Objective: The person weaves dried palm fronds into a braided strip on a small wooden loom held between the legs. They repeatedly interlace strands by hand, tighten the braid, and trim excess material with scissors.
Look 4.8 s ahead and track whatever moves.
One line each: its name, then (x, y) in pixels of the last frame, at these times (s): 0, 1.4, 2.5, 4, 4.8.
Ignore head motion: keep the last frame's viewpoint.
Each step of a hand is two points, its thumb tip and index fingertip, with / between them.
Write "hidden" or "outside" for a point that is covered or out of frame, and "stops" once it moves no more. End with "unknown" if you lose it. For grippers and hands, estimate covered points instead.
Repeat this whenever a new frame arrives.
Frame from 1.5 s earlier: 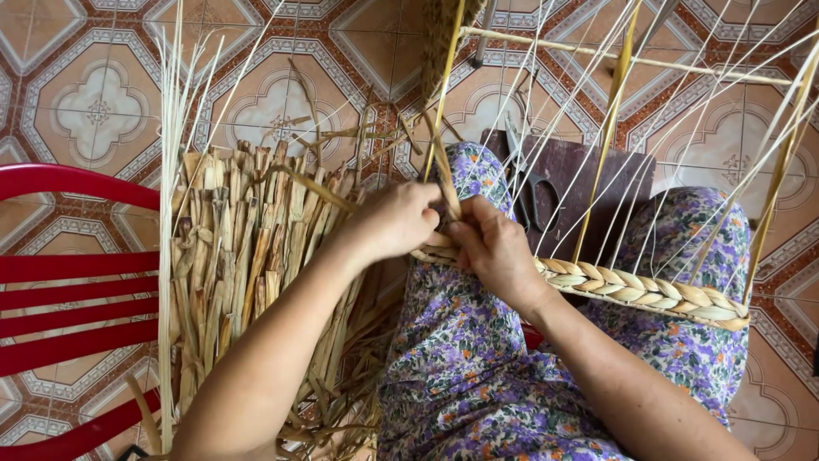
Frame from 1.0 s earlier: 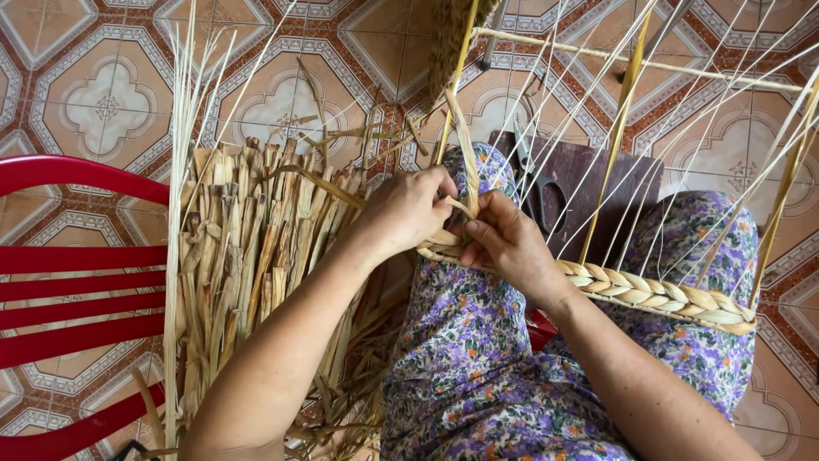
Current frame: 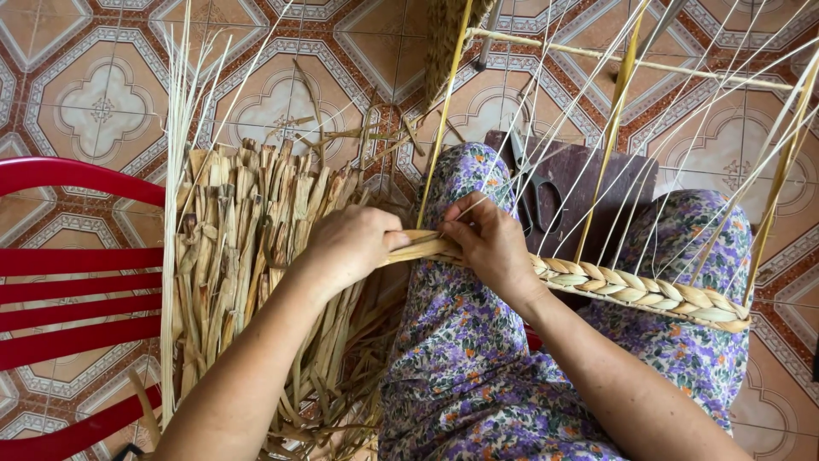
yellow weaving frame with braided strip and white ribs: (601, 173) (610, 174) (604, 182) (613, 181) (616, 186)
left hand: (413, 246)/(391, 255) (410, 187)/(427, 186) (422, 256)/(410, 247) (419, 218)/(426, 227) (446, 224)/(446, 223)
right hand: (446, 226)/(452, 220) (439, 205)/(444, 213) (435, 210)/(435, 206) (459, 226)/(459, 212) (473, 247)/(464, 243)

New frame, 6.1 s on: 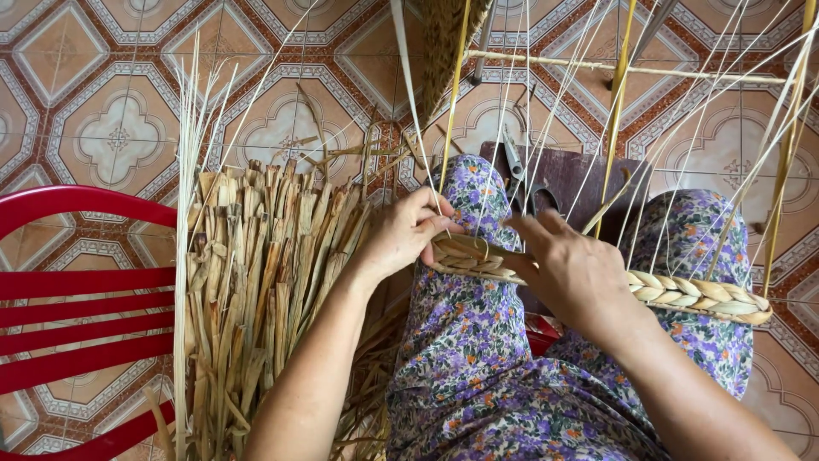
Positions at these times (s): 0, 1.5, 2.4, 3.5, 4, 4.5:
yellow weaving frame with braided strip and white ribs: (607, 179) (622, 181) (620, 178) (617, 181) (631, 186) (623, 183)
dried palm frond strand: hidden hidden hidden (312, 43) (628, 233) (541, 268)
left hand: (448, 217)/(453, 218) (487, 232)/(487, 234) (472, 264)/(471, 244) (284, 93)/(283, 72) (512, 240)/(500, 235) (487, 239)/(483, 227)
right hand: (502, 262)/(517, 241) (502, 245)/(500, 236) (514, 256)/(524, 251) (524, 255)/(524, 239) (708, 238)/(690, 237) (773, 294)/(764, 280)

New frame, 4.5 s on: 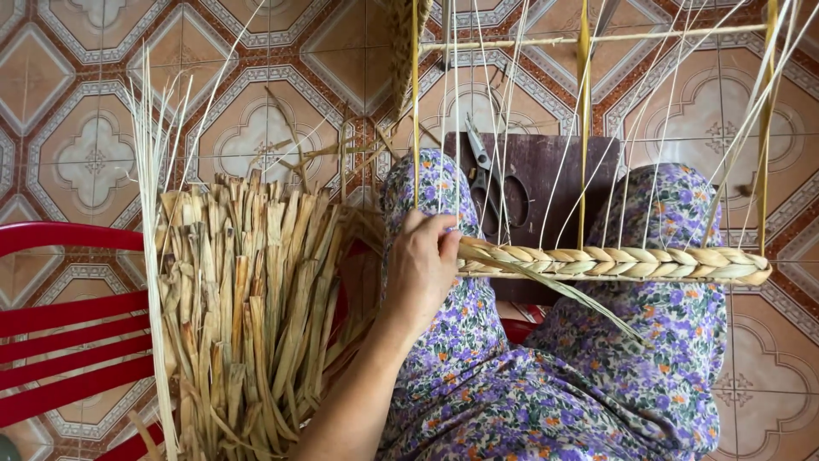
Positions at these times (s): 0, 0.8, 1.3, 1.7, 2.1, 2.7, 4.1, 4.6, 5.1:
dried palm frond strand: (512, 257) (636, 269) (632, 272) (651, 270) (646, 316) (582, 326) (679, 203) (645, 139) (632, 115)
left hand: (457, 233)/(451, 221) (455, 250)/(451, 245) (461, 223)/(454, 214) (470, 230)/(467, 234) (464, 225)/(463, 224) (486, 223)/(485, 232) (501, 238)/(506, 237) (493, 226)/(488, 232) (491, 227)/(492, 226)
right hand: (734, 262)/(726, 249) (478, 240)/(472, 222) (495, 281)/(501, 261) (518, 227)/(514, 212) (500, 208)/(498, 207) (537, 237)/(546, 227) (512, 231)/(521, 224) (524, 280)/(531, 286) (549, 199)/(539, 197)

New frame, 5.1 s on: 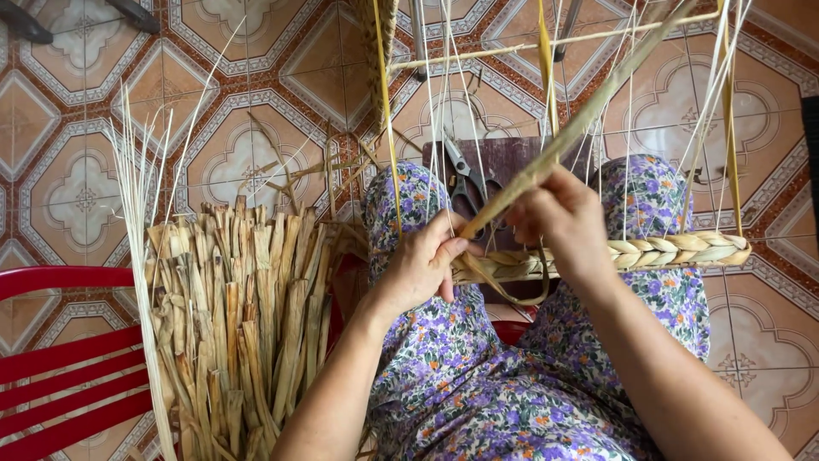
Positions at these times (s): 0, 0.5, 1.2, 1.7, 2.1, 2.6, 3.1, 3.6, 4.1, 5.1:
yellow weaving frame with braided strip and white ribs: (558, 161) (563, 163) (563, 160) (561, 163) (556, 161) (560, 159) (559, 159) (558, 157) (567, 161) (541, 166)
dried palm frond strand: (589, 115) (653, 208) (645, 222) (683, 181) (675, 194) (663, 211) (664, 207) (670, 200) (672, 204) (626, 197)
left hand: (465, 238)/(466, 236) (489, 240)/(492, 239) (488, 231)/(474, 228) (502, 242)/(497, 244) (491, 235)/(487, 238) (486, 235)/(486, 237) (484, 229)/(486, 230) (486, 228)/(491, 232) (511, 240)/(519, 238) (333, 240)/(329, 232)
right hand: (519, 204)/(510, 202) (537, 246)/(562, 235) (515, 329)/(525, 310) (584, 228)/(587, 223) (546, 260)/(540, 252) (506, 246)/(509, 248) (535, 194)/(536, 194) (596, 203)/(579, 222) (550, 254)/(562, 244) (543, 258)/(559, 252)

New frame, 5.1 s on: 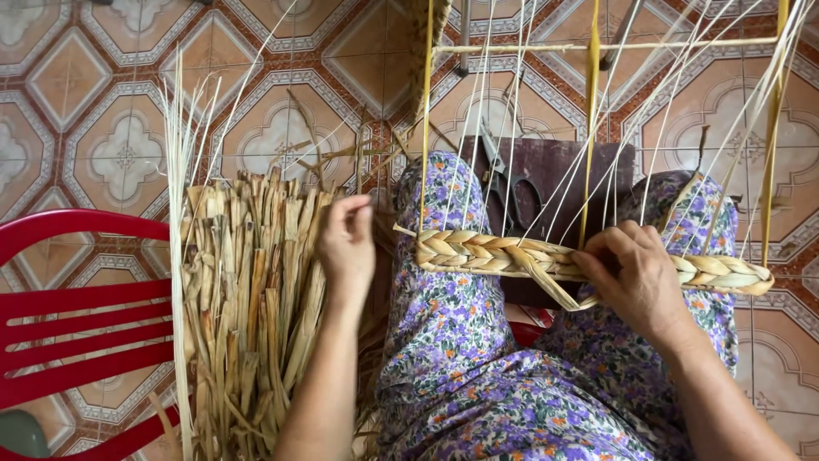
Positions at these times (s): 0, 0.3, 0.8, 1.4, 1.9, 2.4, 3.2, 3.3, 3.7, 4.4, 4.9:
dried palm frond strand: (673, 206) (674, 208) (675, 207) (674, 213) (680, 226) (672, 226) (682, 229) (686, 227) hidden hidden hidden
dried palm frond strand: hidden hidden hidden (385, 210) (556, 238) (691, 261) (724, 273) (726, 271) (695, 263) (774, 387) (649, 349)
left hand: (369, 215)/(366, 206) (315, 274)/(310, 278) (323, 274)/(308, 285) (526, 170)/(523, 171) (537, 245)/(526, 245) (518, 239)/(517, 230) (517, 238)/(512, 234) (524, 229)/(521, 221) (532, 237)/(538, 221) (531, 236)/(528, 237) (520, 225)/(524, 227)

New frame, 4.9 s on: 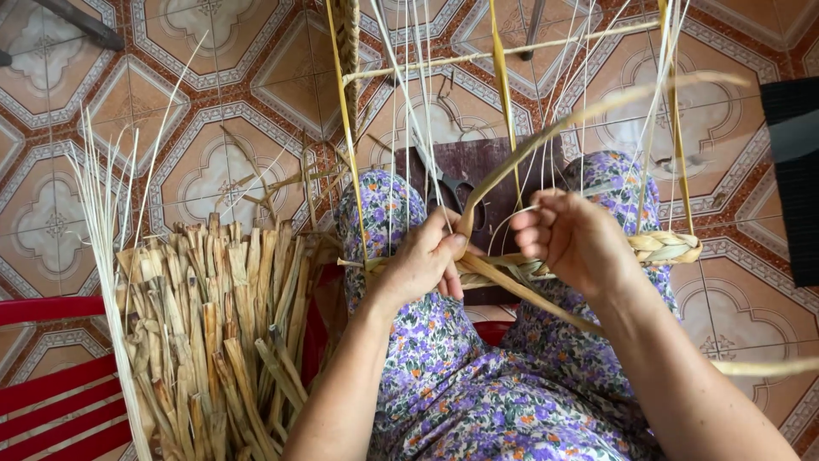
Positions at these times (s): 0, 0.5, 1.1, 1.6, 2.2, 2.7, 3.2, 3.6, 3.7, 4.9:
dried palm frond strand: (599, 330) (629, 338) (520, 289) (676, 173) (610, 118) (706, 289) (663, 266) (697, 265) (695, 265) (565, 271)
left hand: (459, 230)/(464, 231) (486, 231)/(491, 238) (491, 229)/(482, 230) (507, 253)/(502, 249) (493, 234)/(494, 232) (500, 231)/(507, 235) (507, 228)/(501, 224) (527, 243)/(517, 243) (522, 241)/(510, 245) (539, 286)/(509, 229)
right hand: (550, 194)/(533, 196) (546, 249)/(558, 241) (532, 291)/(549, 247) (528, 235)/(530, 217) (558, 213)/(545, 217) (532, 250)/(563, 242) (530, 275)/(554, 262) (551, 222)/(563, 208) (548, 221)/(569, 205) (587, 222)/(583, 218)

